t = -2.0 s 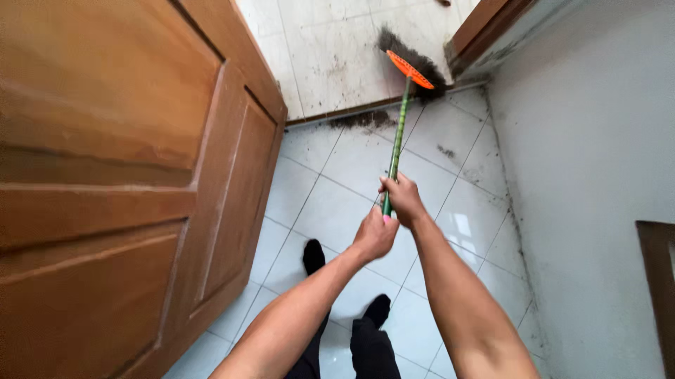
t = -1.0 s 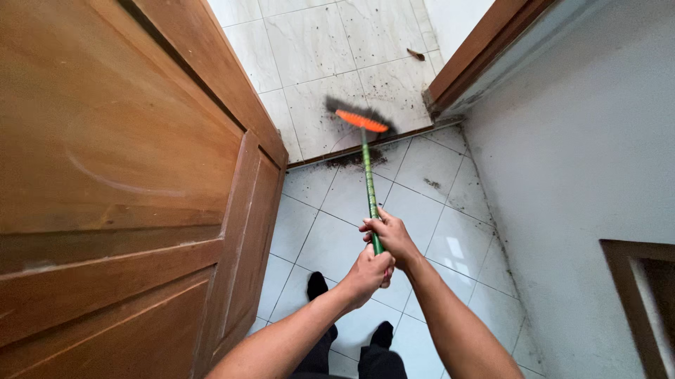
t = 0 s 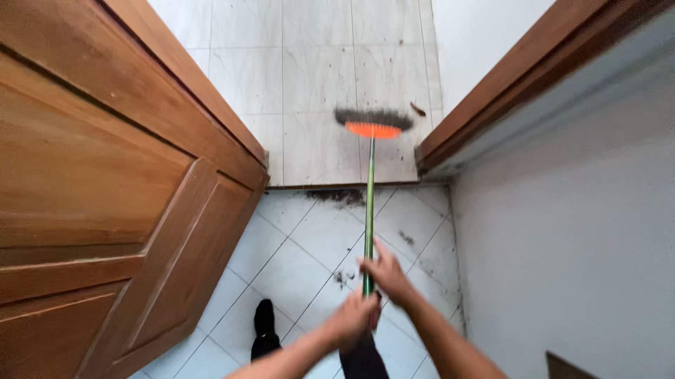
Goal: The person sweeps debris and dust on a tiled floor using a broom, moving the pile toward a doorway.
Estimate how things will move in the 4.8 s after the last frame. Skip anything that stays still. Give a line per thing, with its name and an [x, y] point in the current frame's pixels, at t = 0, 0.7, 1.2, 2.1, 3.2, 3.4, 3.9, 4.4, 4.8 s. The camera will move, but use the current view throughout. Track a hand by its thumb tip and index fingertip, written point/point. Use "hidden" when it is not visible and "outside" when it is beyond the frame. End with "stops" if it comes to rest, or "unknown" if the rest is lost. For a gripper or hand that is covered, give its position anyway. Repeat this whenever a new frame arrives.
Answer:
orange broom with green handle: [371, 174] [384, 125] [387, 163] [344, 123] [266, 50] [279, 89] [299, 33] [324, 33] [369, 11]
left hand: [372, 303]/[370, 316] [400, 252]/[397, 254] [399, 246]/[397, 256] [385, 213]/[380, 218] [352, 120]/[348, 128] [365, 109]/[364, 114] [365, 118]/[360, 123] [366, 99]/[360, 101] [376, 86]/[366, 98]
right hand: [361, 261]/[372, 235] [381, 220]/[388, 205] [384, 221]/[379, 228] [357, 184]/[355, 182] [314, 110]/[318, 103] [329, 116]/[324, 123] [334, 110]/[342, 97] [348, 93]/[351, 90] [370, 84]/[366, 89]

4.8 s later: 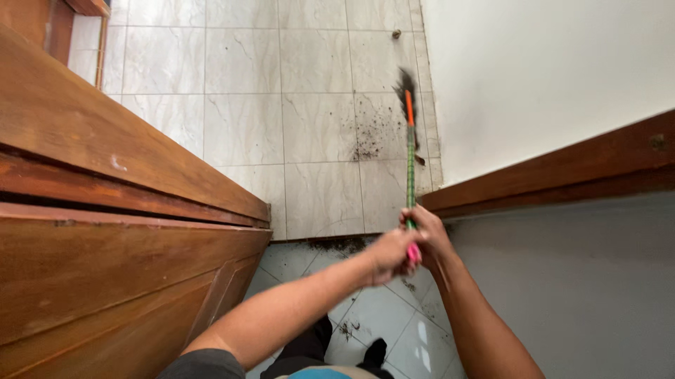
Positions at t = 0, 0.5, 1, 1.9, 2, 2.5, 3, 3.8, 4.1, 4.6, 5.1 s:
orange broom with green handle: [410, 147] [341, 147] [426, 159] [440, 134] [431, 129] [432, 4] [429, 40] [428, 5] outside outside outside
left hand: [424, 233]/[414, 246] [361, 185]/[358, 194] [389, 224]/[381, 227] [405, 180]/[397, 183] [396, 163]/[388, 165] [449, 76]/[445, 78] [417, 70]/[413, 68] [402, 43]/[396, 42] [400, 27]/[396, 28] [434, 40]/[425, 38] [391, 25]/[384, 27]
right hand: [407, 209]/[402, 211] [348, 171]/[344, 181] [386, 202]/[385, 209] [401, 167]/[399, 174] [391, 154]/[391, 164] [426, 68]/[424, 76] [405, 68]/[406, 76] [397, 35]/[394, 42] [387, 23]/[379, 34] [425, 35]/[419, 44] [377, 18]/[372, 29]

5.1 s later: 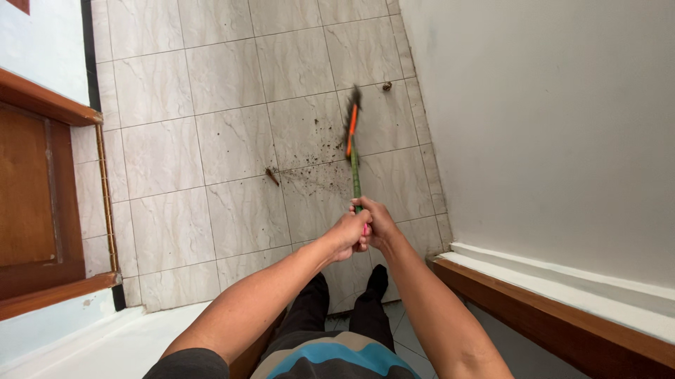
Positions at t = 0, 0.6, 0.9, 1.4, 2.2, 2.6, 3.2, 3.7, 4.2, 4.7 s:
orange broom with green handle: [353, 153] [432, 226] [428, 208] [406, 142] [432, 142] [456, 69] [404, 52] [444, 60] [384, 67] [330, 163]
left hand: [371, 217]/[364, 226] [403, 275]/[395, 278] [404, 248]/[397, 253] [400, 228]/[397, 234] [430, 168]/[415, 168] [483, 145]/[458, 136] [429, 88]/[406, 92] [448, 122]/[428, 121] [424, 126]/[396, 126] [435, 191]/[386, 181]
right hand: [357, 200]/[353, 210] [399, 253]/[390, 262] [398, 232]/[395, 241] [390, 204]/[385, 212] [412, 171]/[413, 170] [458, 134]/[456, 140] [402, 94]/[402, 97] [428, 118]/[428, 122] [396, 122]/[396, 126] [391, 186]/[388, 196]

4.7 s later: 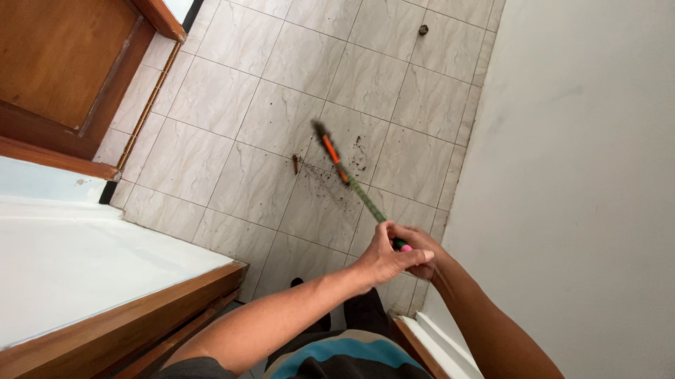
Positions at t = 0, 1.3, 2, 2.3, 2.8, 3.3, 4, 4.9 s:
orange broom with green handle: [350, 181] [361, 276] [324, 213] [227, 261] [273, 193] [244, 207] [243, 182] [273, 120]
left hand: [426, 256]/[389, 223] [480, 324]/[436, 298] [388, 305]/[355, 261] [324, 292]/[285, 272] [317, 245]/[302, 218] [309, 270]/[285, 240] [280, 260]/[270, 227] [311, 170]/[307, 159]
right hand: [391, 229]/[384, 237] [433, 293]/[430, 302] [355, 267]/[353, 270] [295, 274]/[294, 284] [308, 217]/[308, 226] [294, 243]/[294, 250] [272, 225]/[271, 235] [299, 160]/[299, 169]

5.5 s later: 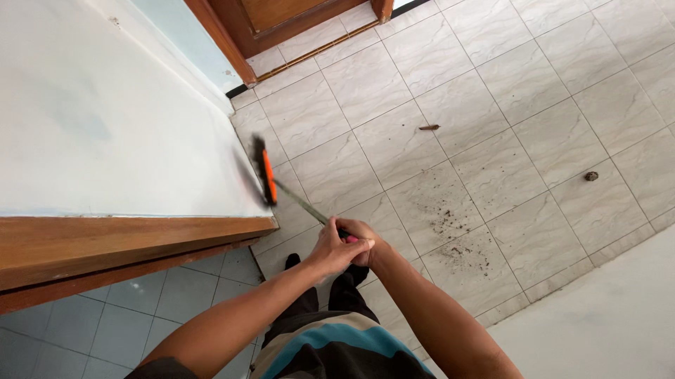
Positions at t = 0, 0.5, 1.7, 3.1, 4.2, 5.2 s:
orange broom with green handle: [285, 189] [356, 156] [372, 97] [306, 70] [269, 66] [319, 32]
left hand: [372, 244]/[332, 219] [364, 246]/[354, 207] [395, 181]/[377, 150] [359, 133]/[341, 117] [330, 115]/[308, 104] [367, 89]/[353, 83]
right hand: [336, 219]/[333, 230] [352, 209]/[343, 216] [376, 154]/[369, 160] [346, 123]/[336, 126] [306, 120]/[304, 122] [349, 89]/[343, 91]

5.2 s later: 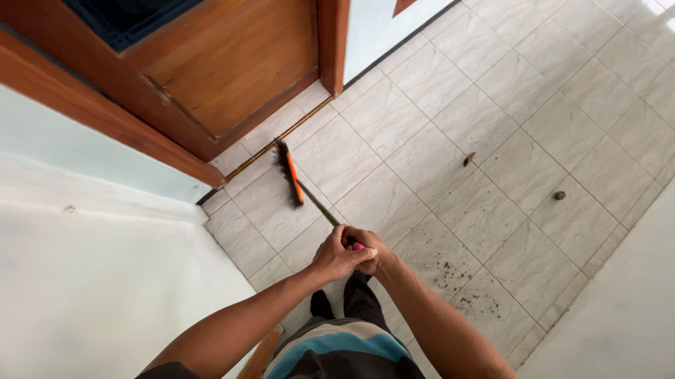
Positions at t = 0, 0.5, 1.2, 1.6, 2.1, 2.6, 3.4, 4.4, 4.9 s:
orange broom with green handle: [304, 189] [437, 147] [406, 138] [416, 86] [335, 71] [400, 56] [430, 82] [455, 41] [429, 2]
left hand: [374, 254]/[350, 231] [436, 216]/[419, 192] [437, 185]/[416, 164] [397, 133]/[395, 129] [365, 115]/[354, 105] [361, 93]/[368, 96] [385, 102]/[389, 103] [434, 68]/[431, 70] [464, 50]/[442, 44]
right hand: [345, 232]/[340, 234] [412, 206]/[410, 197] [409, 180]/[402, 179] [380, 149]/[378, 137] [354, 116]/[346, 120] [365, 96]/[356, 100] [390, 109]/[384, 112] [423, 75]/[416, 77] [435, 55]/[432, 58]

